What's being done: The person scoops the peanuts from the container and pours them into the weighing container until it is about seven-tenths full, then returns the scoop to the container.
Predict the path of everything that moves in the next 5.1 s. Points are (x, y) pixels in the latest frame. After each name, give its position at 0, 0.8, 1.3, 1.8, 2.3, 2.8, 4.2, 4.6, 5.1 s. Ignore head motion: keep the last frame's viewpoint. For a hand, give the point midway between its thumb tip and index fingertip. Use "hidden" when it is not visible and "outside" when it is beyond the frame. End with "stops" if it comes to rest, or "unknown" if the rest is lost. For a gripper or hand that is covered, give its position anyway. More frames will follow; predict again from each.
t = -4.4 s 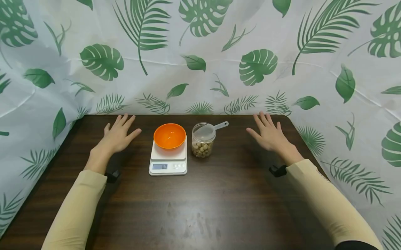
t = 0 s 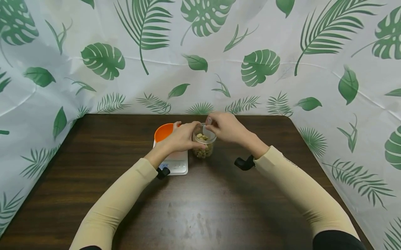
translucent plastic scoop: (209, 131) (209, 130) (210, 130) (209, 129) (208, 130) (205, 130) (205, 127) (208, 125) (210, 122)
right hand: (213, 128) (215, 125) (215, 124) (216, 125) (215, 124) (213, 125) (216, 119) (219, 117) (224, 115)

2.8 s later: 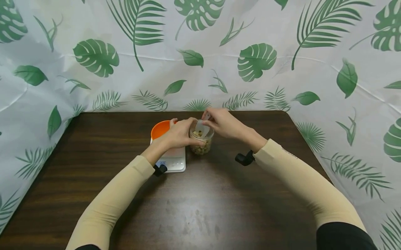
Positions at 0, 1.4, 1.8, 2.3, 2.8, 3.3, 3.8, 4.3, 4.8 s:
translucent plastic scoop: (202, 126) (202, 124) (204, 121) (207, 119) (207, 121) (209, 121) stops
right hand: (209, 122) (212, 116) (216, 114) (221, 111) (220, 114) (225, 116) (227, 116) (230, 117) (230, 118)

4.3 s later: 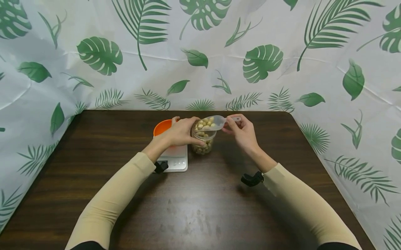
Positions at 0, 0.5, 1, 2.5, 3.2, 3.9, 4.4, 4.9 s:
translucent plastic scoop: (215, 123) (215, 124) (214, 121) (194, 118) (199, 114) (212, 116) (211, 120) (208, 126)
left hand: (209, 132) (208, 132) (205, 130) (175, 133) (175, 132) (184, 130) (200, 131) (205, 132)
right hand: (233, 118) (234, 119) (235, 116) (211, 112) (216, 107) (228, 107) (222, 109) (213, 118)

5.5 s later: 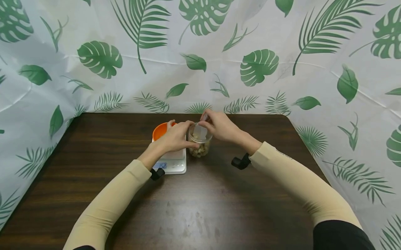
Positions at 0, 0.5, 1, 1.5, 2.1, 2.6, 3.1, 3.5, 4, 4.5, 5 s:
translucent plastic scoop: (200, 129) (199, 126) (205, 123) (206, 125) (208, 125) (211, 125) (213, 122) (211, 121) (205, 118) (198, 119) (194, 120)
left hand: (204, 135) (203, 135) (203, 135) (203, 135) (205, 134) (205, 134) (206, 134) (203, 131) (194, 129) (181, 131) (175, 134)
right hand: (207, 123) (208, 120) (221, 116) (223, 119) (226, 120) (230, 120) (233, 118) (232, 115) (225, 113) (218, 114) (213, 115)

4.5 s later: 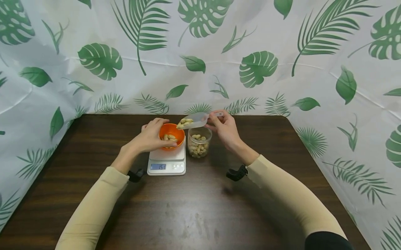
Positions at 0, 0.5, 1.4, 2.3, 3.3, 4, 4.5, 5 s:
translucent plastic scoop: (197, 120) (194, 121) (193, 120) (202, 120) (208, 120) (208, 125) (205, 129) (201, 130)
right hand: (217, 115) (213, 116) (211, 114) (221, 114) (224, 113) (216, 118) (210, 122) (206, 128)

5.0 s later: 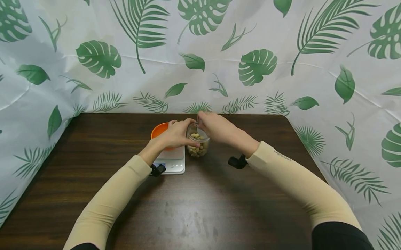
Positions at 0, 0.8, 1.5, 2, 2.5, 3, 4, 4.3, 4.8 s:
translucent plastic scoop: (200, 128) (202, 131) (197, 130) (199, 126) (198, 127) (203, 124) (208, 124) (209, 124) (204, 120)
left hand: (205, 133) (204, 135) (205, 134) (204, 133) (204, 133) (204, 134) (204, 134) (203, 133) (186, 130)
right hand: (205, 126) (206, 128) (202, 127) (206, 121) (207, 121) (219, 116) (227, 118) (229, 118) (224, 114)

